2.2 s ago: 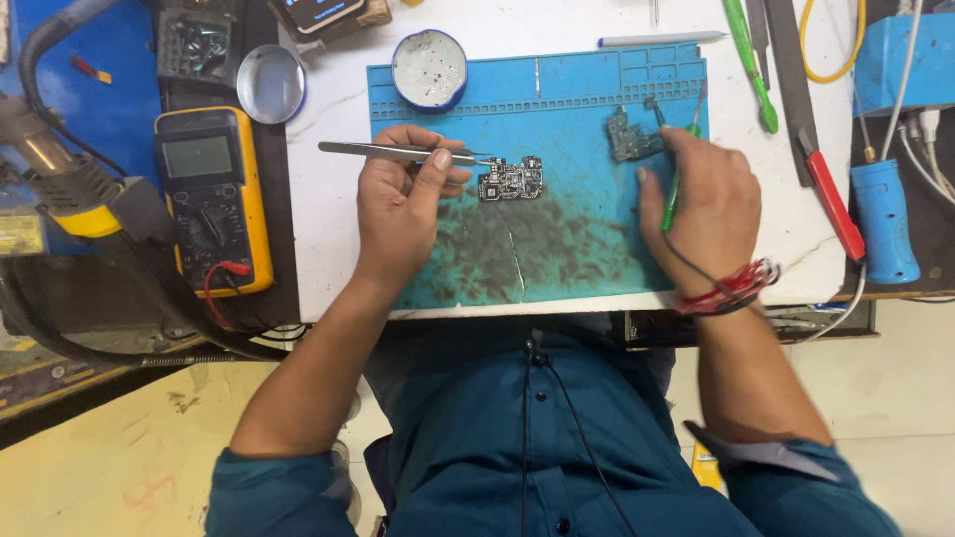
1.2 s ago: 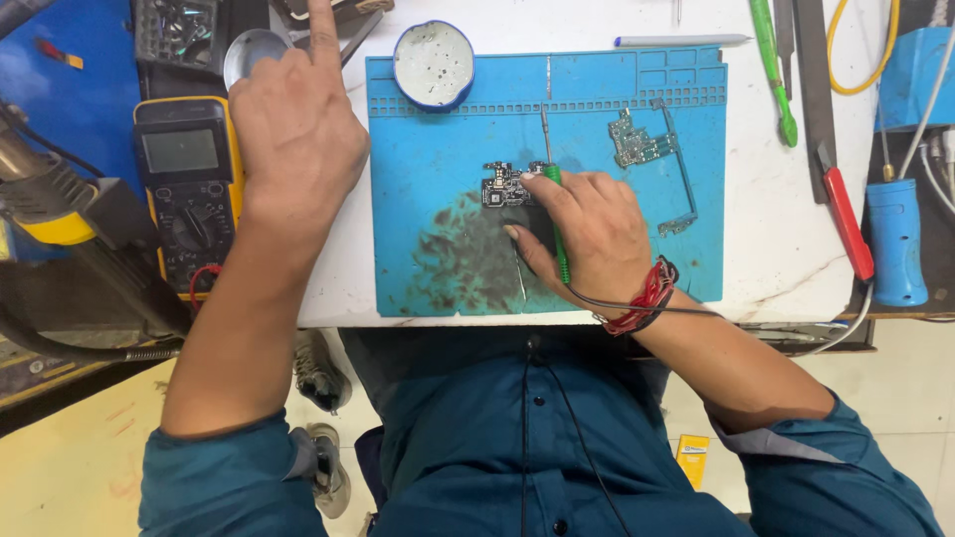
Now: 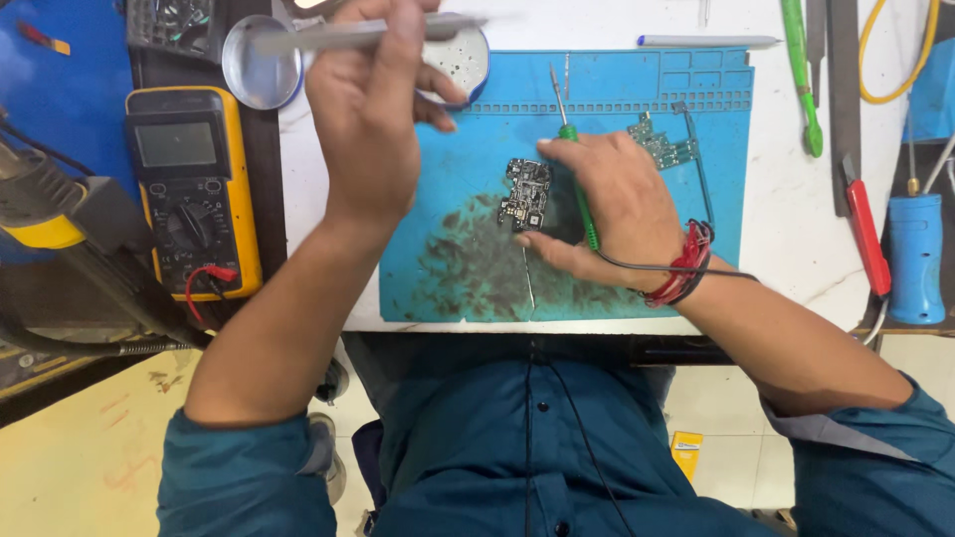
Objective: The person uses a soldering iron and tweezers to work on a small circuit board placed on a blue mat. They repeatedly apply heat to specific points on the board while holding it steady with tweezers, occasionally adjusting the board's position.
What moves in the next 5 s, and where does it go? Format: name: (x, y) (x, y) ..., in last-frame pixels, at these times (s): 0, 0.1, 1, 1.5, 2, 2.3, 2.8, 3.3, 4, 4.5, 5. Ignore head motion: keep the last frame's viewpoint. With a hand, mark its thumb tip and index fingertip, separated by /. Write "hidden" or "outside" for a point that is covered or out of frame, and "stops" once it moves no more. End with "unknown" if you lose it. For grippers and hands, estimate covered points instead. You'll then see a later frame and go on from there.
small black circuit board: (527, 194) (524, 166) (539, 143) (539, 143) (539, 143) (539, 143) (553, 146) (539, 145) (524, 152) (513, 155) (515, 155)
metal tweezers: (366, 31) (343, 8) (416, 40) (432, 45) (463, 49) (475, 38) (494, 53) (490, 69) (468, 88) (448, 97) (449, 96)
green soldering iron: (575, 164) (578, 151) (926, 265) outside outside (867, 222) (713, 162) (638, 220) (618, 214) (606, 211) (555, 131)
left hand: (410, 26)/(442, 26) outside/(446, 11) (454, 36)/(463, 23) (473, 33)/(478, 34) (508, 47)/(511, 46) (517, 37)/(524, 27) (527, 69)/(525, 81) (519, 89)/(517, 96) (497, 106)/(497, 114) (478, 109)/(478, 119) (481, 110)/(481, 118)

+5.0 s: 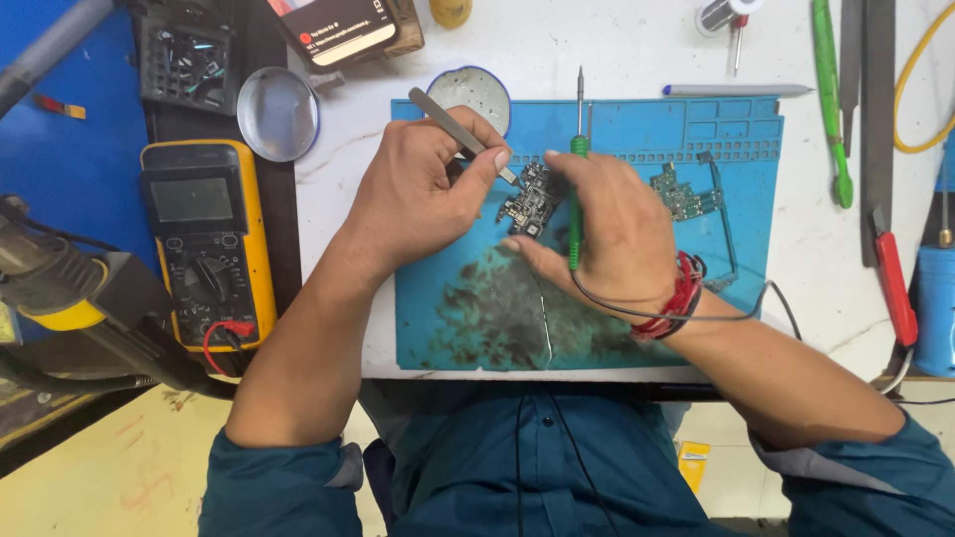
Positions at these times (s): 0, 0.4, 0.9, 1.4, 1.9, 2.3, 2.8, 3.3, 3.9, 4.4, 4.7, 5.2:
small black circuit board: (533, 200) (540, 206) (536, 206) (536, 207) (537, 205) (537, 205) (538, 207) (536, 206) (536, 207) (532, 205) (526, 225) (528, 200)
green soldering iron: (577, 179) (634, 186) (655, 229) (645, 239) (646, 237) (646, 237) (646, 240) (653, 234) (655, 225) (594, 210) (591, 214) (596, 202)
right hand: (517, 247)/(556, 155) (616, 212)/(624, 158) (615, 214)/(623, 206) (601, 226)/(610, 219) (600, 227)/(609, 220) (599, 227)/(607, 220) (601, 226)/(610, 220) (612, 220)/(620, 216) (614, 213)/(615, 199) (563, 233)/(564, 190) (560, 234)/(559, 193) (564, 225)/(578, 169)

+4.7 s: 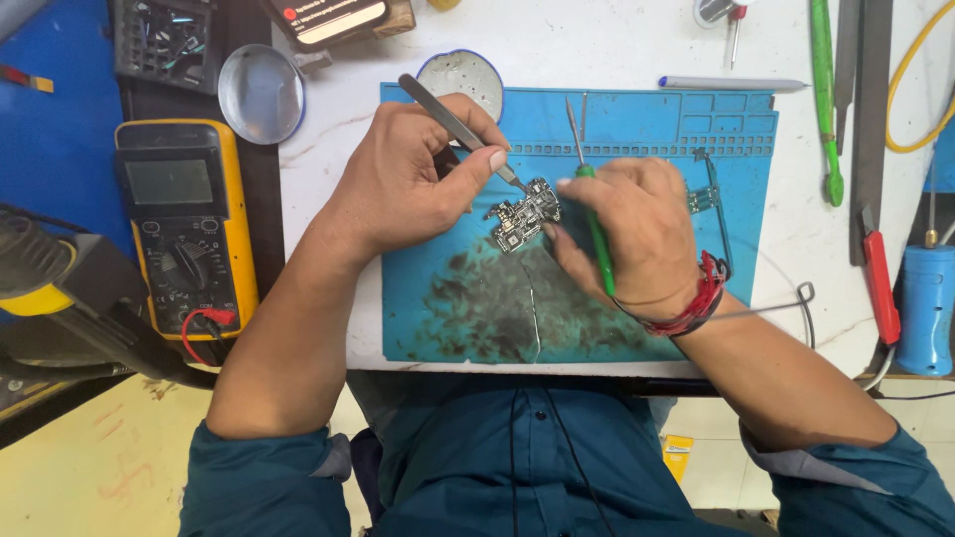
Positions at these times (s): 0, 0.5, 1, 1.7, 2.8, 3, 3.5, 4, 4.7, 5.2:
small black circuit board: (524, 215) (526, 188) stops
green soldering iron: (591, 204) (597, 192) (660, 219) (650, 224) stops
right hand: (558, 224)/(559, 182) (563, 215)/(579, 157) (621, 208)/(632, 201) (606, 210)/(619, 208) stops

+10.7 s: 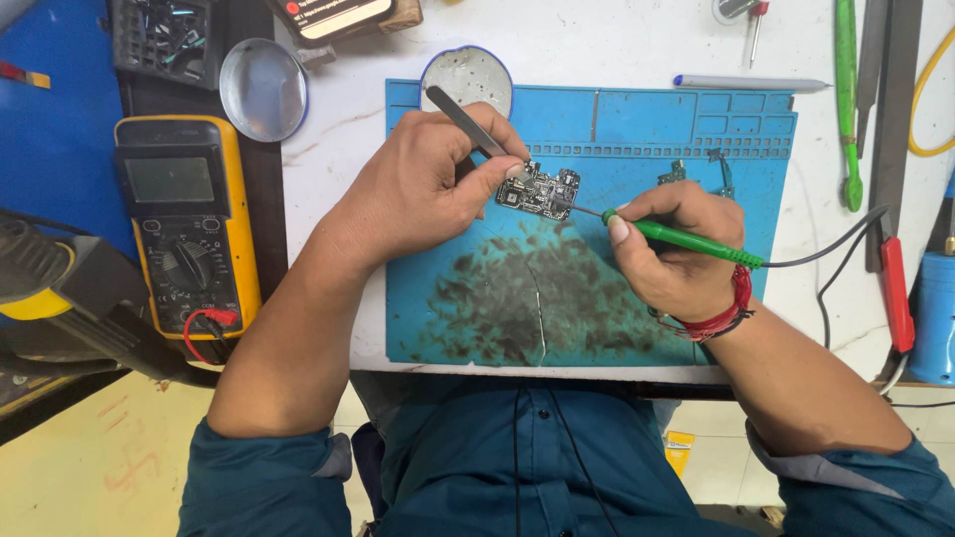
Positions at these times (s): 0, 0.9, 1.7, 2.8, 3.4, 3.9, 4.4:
green soldering iron: (660, 233) (660, 232) hidden hidden (638, 206) (634, 173) (626, 182)

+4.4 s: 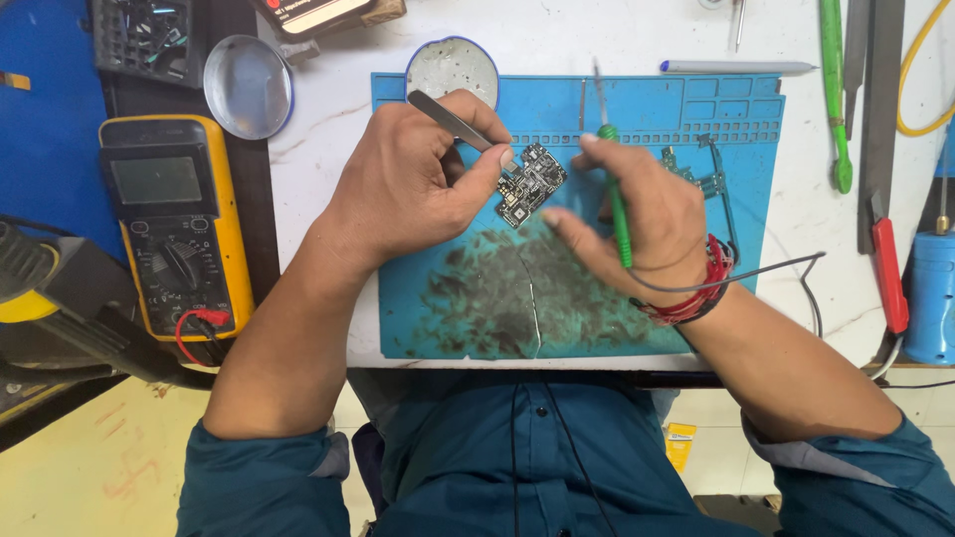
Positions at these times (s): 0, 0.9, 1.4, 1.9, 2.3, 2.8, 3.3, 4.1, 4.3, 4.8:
green soldering iron: (613, 173) (594, 194) (658, 219) (654, 214) (641, 225) (639, 224) stops
right hand: (549, 211)/(588, 136) (576, 202)/(566, 165) (615, 195)/(626, 187) (614, 193)/(624, 191) (601, 209)/(606, 202) (597, 209)/(605, 203) (597, 210)/(602, 204) stops

